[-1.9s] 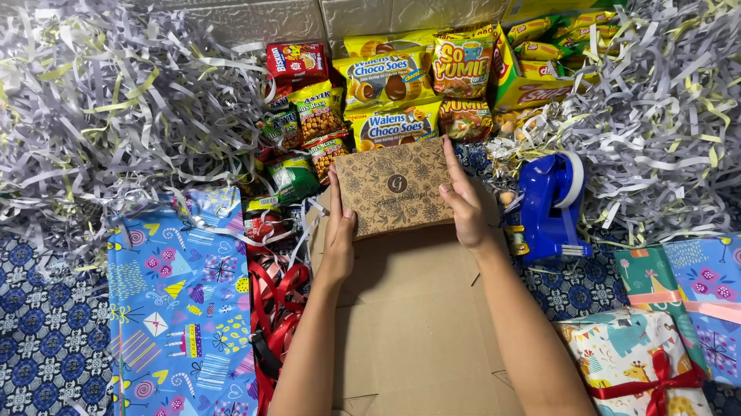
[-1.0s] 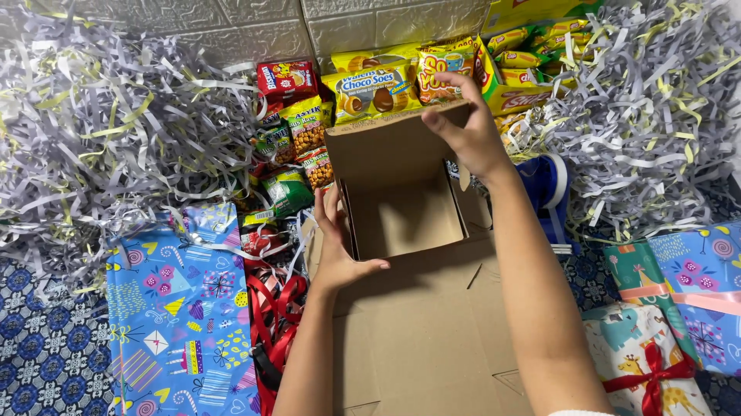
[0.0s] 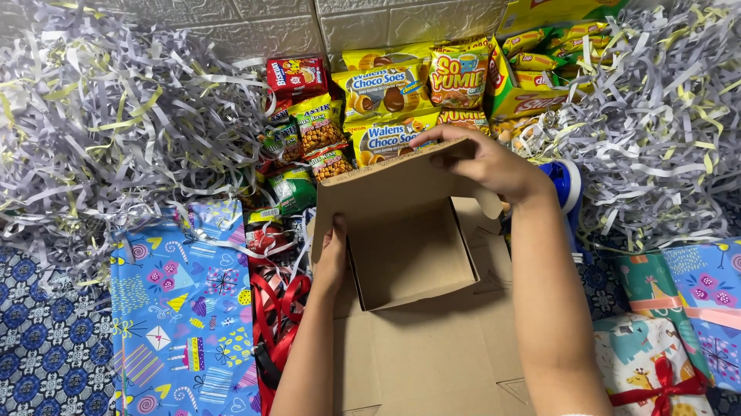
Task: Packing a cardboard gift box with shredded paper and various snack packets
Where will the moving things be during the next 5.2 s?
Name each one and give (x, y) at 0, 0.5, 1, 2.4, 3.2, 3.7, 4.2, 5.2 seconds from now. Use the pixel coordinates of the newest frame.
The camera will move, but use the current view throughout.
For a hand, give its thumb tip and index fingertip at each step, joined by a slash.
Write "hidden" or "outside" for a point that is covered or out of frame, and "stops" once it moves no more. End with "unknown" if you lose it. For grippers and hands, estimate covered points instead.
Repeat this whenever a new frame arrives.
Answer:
small cardboard gift box: (405, 231) (400, 233) (396, 224) (397, 197) (399, 188) stops
bunch of shredded paper: hidden hidden hidden (530, 132) (432, 211) (434, 210) (426, 217) (434, 210)
left hand: (344, 216)/(349, 216) (335, 216)/(322, 203) (346, 224)/(319, 193) (354, 225)/(348, 188) (369, 242)/(382, 235) (418, 263)/(413, 236) (385, 223)/(406, 205) (388, 232)/(415, 216)
right hand: (432, 158)/(411, 141) (452, 152)/(445, 142) (392, 200)/(381, 201) (530, 130)/(523, 115) (445, 230)/(403, 233) (492, 202)/(475, 184) (449, 213)/(440, 181) (490, 209)/(473, 163)

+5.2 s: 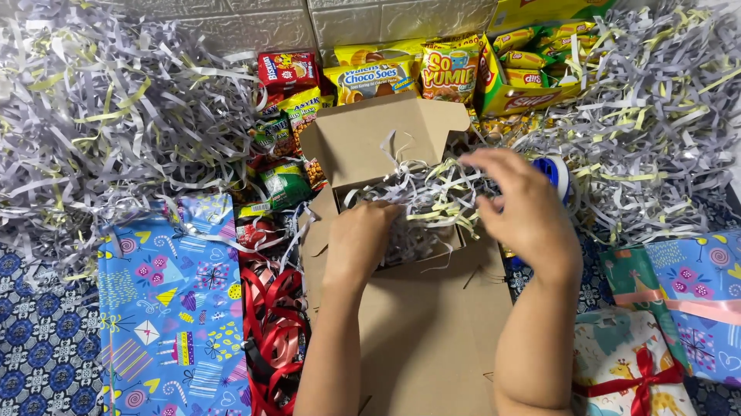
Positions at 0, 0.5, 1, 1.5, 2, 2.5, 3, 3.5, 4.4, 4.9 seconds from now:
left hand: (377, 227)/(404, 211) (378, 217)/(389, 218) (377, 219)/(384, 223) (398, 248)/(397, 203) (402, 254)/(396, 237) (381, 207)/(398, 174) (408, 226)/(399, 206) (411, 237)/(399, 208) (410, 240)/(403, 228) (395, 208)/(411, 201)
right hand: (476, 204)/(460, 159) (509, 165)/(489, 160) (686, 84)/(716, 34) (455, 201)/(463, 137) (444, 210)/(438, 208) (410, 243)/(409, 238) (469, 214)/(453, 148) (429, 201)/(422, 188) (456, 179)/(465, 147) (441, 219)/(440, 217)

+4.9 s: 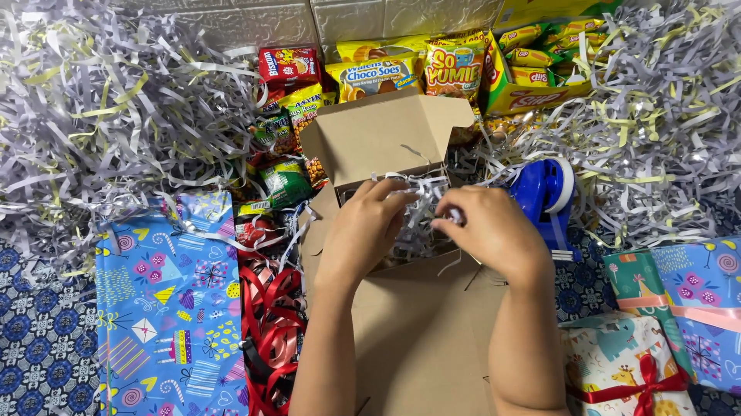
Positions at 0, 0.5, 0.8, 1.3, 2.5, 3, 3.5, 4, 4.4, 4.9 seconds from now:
bunch of shredded paper: (415, 217) (401, 213) (405, 211) (402, 218) (405, 216) (408, 218) (406, 219) (395, 221) (395, 212) (392, 218)
left hand: (397, 209)/(412, 201) (382, 225)/(388, 219) (394, 231)/(402, 222) (375, 252)/(373, 235) (390, 242)/(392, 223) (378, 242)/(397, 210) (350, 226)/(370, 196) (359, 236)/(360, 225) (369, 255)/(379, 240) (380, 242)/(380, 230)
right hand: (443, 221)/(442, 219) (425, 232)/(413, 223) (427, 215)/(414, 186) (445, 252)/(429, 219) (439, 240)/(431, 221) (464, 252)/(458, 251) (479, 241)/(470, 236) (416, 216)/(403, 213) (427, 239)/(403, 247) (414, 222)/(403, 222)

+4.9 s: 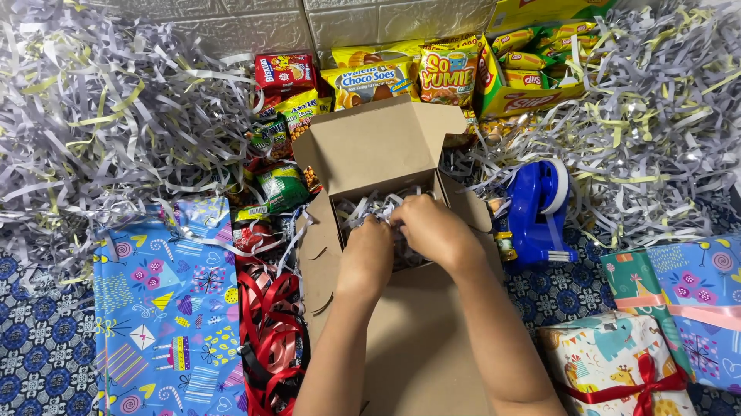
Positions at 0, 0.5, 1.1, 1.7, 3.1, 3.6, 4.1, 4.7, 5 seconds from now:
bunch of shredded paper: (388, 222) (388, 220) (392, 224) (389, 230) (386, 230) (386, 228) (390, 249) stops
red and green Asyik snack packet: (251, 226) (251, 226) (251, 226) (246, 210) (260, 223) (245, 206) (360, 196) (367, 222) (357, 211)
left hand: (377, 246)/(376, 234) (392, 251)/(390, 235) (373, 243)/(392, 227) (278, 230)/(263, 209) (253, 226)/(241, 215) (248, 222)/(232, 198) (346, 215)/(334, 216) (343, 200)/(320, 196) (357, 202)/(328, 187)
right hand: (409, 225)/(399, 225) (427, 227)/(410, 228) (417, 216)/(407, 210) (427, 206)/(423, 199) (411, 238)/(408, 213) (409, 226)/(402, 204) (385, 200)/(383, 165) (373, 221)/(375, 190) (370, 217)/(378, 207)

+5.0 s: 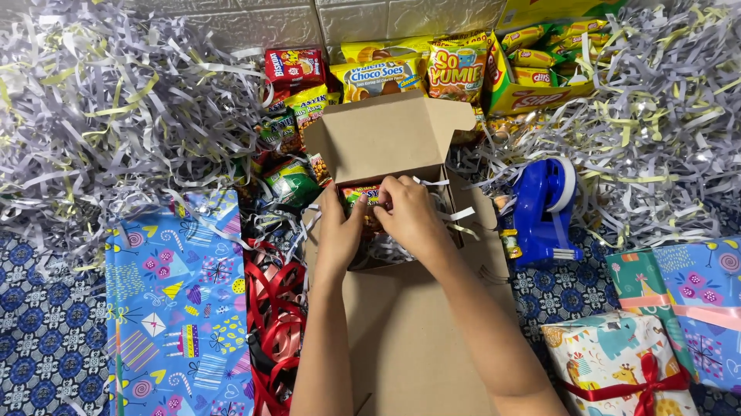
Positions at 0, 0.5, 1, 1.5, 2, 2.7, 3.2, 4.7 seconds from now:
bunch of shredded paper: (394, 245) (394, 245) (394, 245) (398, 221) (392, 224) (398, 213) (396, 221) (410, 220)
left hand: (364, 196)/(336, 181) (360, 212)/(342, 185) (363, 212)/(343, 190) (368, 210)/(349, 186) (366, 206)/(346, 184) (372, 223)/(333, 180) (377, 220)/(330, 179) (369, 217)/(335, 180)
right hand: (376, 211)/(384, 201) (371, 216)/(370, 200) (453, 247)/(466, 207) (433, 206)/(429, 210) (430, 210)/(413, 202) (434, 240)/(412, 233) (432, 227)/(413, 202) (463, 235)/(461, 222)

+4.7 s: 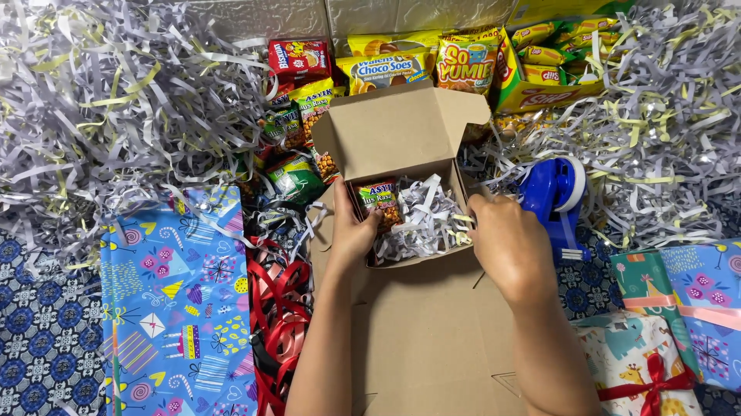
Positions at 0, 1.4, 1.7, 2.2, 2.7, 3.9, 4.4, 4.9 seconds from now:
bunch of shredded paper: (420, 220) (423, 207) (398, 226) stops
red Biskuat packet: (299, 58) (299, 58) (299, 58) (296, 58) (322, 22) (408, 204) (417, 205) (417, 205)
yellow So Yumie packet: (467, 64) (467, 64) (467, 64) (467, 64) (467, 64) (467, 64) (466, 61) (509, 24)
right hand: (474, 235)/(473, 222) (406, 248)/(394, 263) (362, 178)/(349, 182) (311, 68)/(306, 29) (336, 55)/(356, 24) (413, 219)/(416, 193) (482, 72)/(501, 52) (501, 44)/(544, 29)

